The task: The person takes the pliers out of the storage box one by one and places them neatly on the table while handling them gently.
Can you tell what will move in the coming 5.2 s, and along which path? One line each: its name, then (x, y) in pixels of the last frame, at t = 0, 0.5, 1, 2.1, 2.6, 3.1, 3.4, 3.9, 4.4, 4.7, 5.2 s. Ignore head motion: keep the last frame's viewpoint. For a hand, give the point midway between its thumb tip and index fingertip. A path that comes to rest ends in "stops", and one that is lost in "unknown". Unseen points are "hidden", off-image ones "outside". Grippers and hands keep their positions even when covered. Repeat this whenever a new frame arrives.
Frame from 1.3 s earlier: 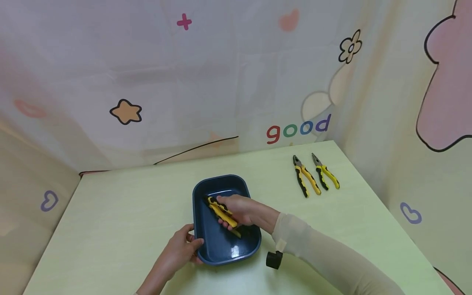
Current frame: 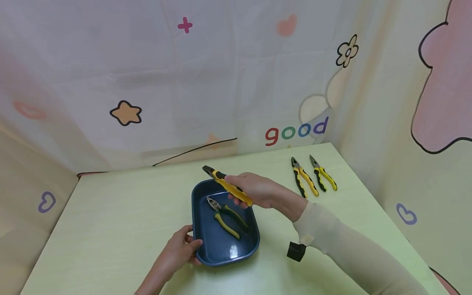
yellow and black pliers: (226, 184) (234, 173) (245, 162) (277, 138) (289, 132) (296, 134) (297, 137) (296, 141) (296, 146) (295, 148) (291, 154)
right hand: (228, 183) (237, 174) (246, 162) (275, 141) (285, 135) (290, 138) (291, 140) (292, 144) (292, 149) (291, 154) (287, 160)

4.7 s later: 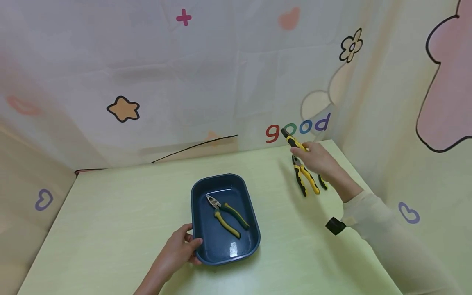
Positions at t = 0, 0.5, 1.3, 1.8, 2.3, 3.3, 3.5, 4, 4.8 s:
yellow and black pliers: (296, 146) (293, 152) (287, 162) (286, 166) (284, 170) (281, 170) stops
right hand: (292, 151) (288, 158) (285, 163) (284, 169) (282, 174) stops

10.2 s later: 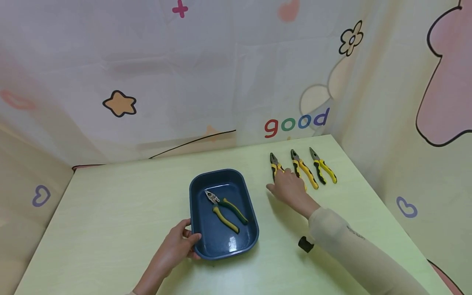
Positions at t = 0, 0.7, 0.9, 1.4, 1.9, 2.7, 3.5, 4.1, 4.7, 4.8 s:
right hand: (273, 182) (261, 184) (255, 185) (237, 192) (229, 201) (228, 208) (229, 212) (227, 210) (224, 201) (223, 199)

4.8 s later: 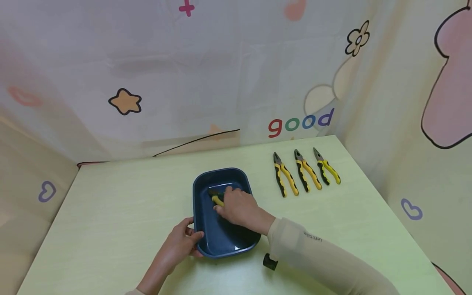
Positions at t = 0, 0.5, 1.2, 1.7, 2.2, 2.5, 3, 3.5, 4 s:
green and yellow pliers: (221, 202) (222, 201) (222, 201) (222, 204) (224, 201) (224, 200) (224, 197) (224, 195) (225, 192)

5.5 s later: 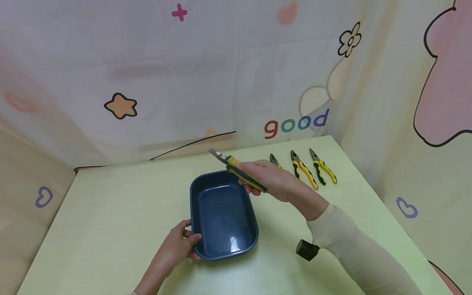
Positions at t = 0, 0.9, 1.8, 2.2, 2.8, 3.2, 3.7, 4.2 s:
green and yellow pliers: (238, 170) (254, 157) (274, 143) (279, 136) (285, 130) (286, 126) (285, 129) (284, 134)
right hand: (241, 173) (254, 156) (272, 141) (275, 135) (282, 129) (282, 127) (279, 134) (280, 138)

